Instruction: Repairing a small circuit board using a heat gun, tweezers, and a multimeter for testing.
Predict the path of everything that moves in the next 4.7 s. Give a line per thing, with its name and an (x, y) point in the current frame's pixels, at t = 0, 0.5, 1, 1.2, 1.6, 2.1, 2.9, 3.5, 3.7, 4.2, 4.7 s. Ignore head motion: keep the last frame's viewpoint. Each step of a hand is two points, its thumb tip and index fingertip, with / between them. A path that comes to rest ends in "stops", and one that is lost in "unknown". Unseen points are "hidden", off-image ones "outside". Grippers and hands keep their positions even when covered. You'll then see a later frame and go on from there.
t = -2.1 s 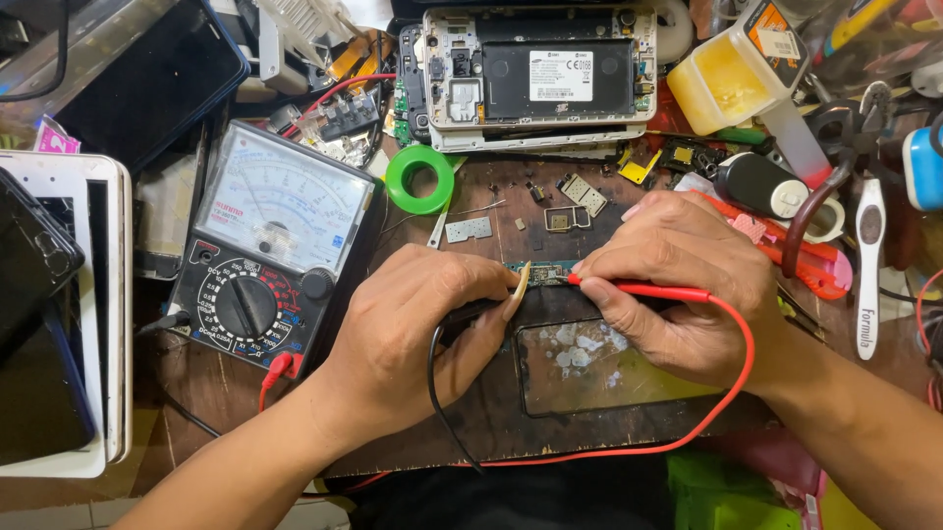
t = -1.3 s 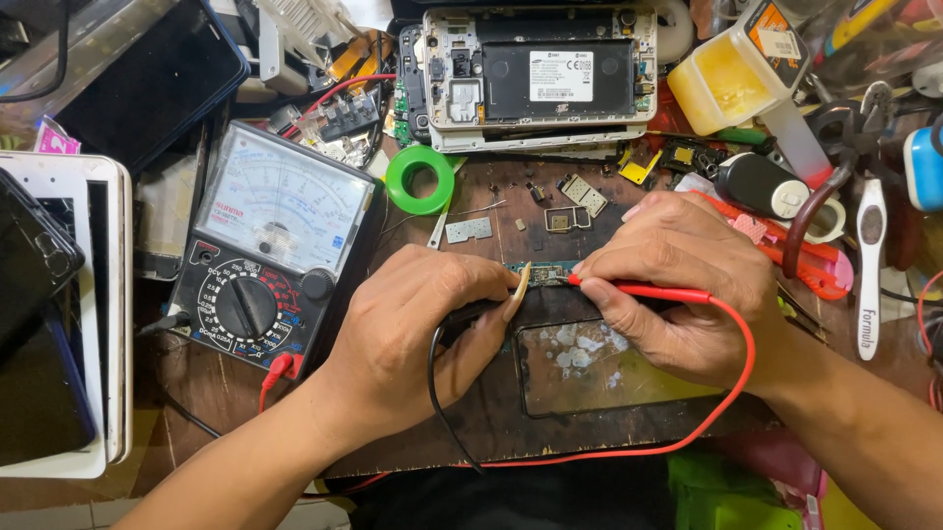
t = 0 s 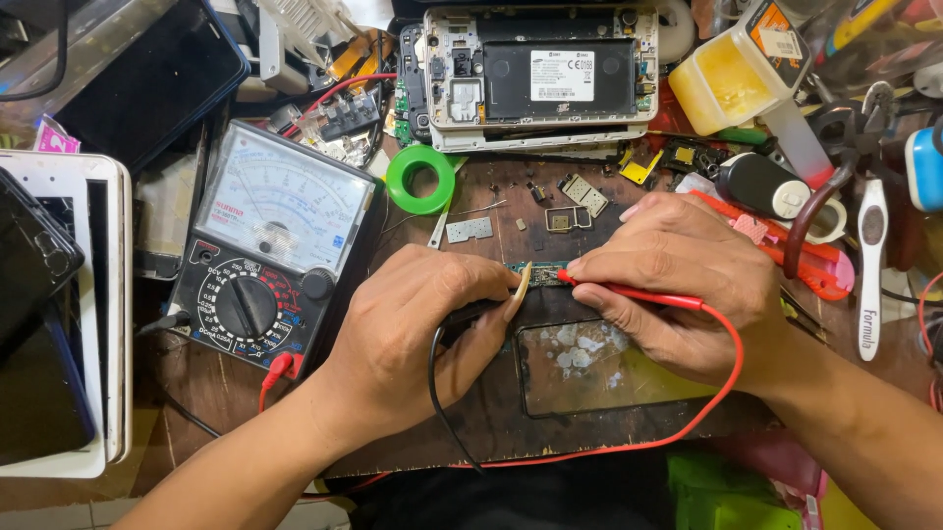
right hand: (578, 291)/(573, 276) (576, 290)/(571, 276) (579, 290)/(574, 276) (579, 293)/(574, 278) (577, 293)/(572, 277) (584, 290)/(579, 282) (585, 287)/(581, 282) (584, 286)/(580, 285) (597, 281)/(590, 284) (593, 285)/(584, 284) (592, 284)/(581, 278)

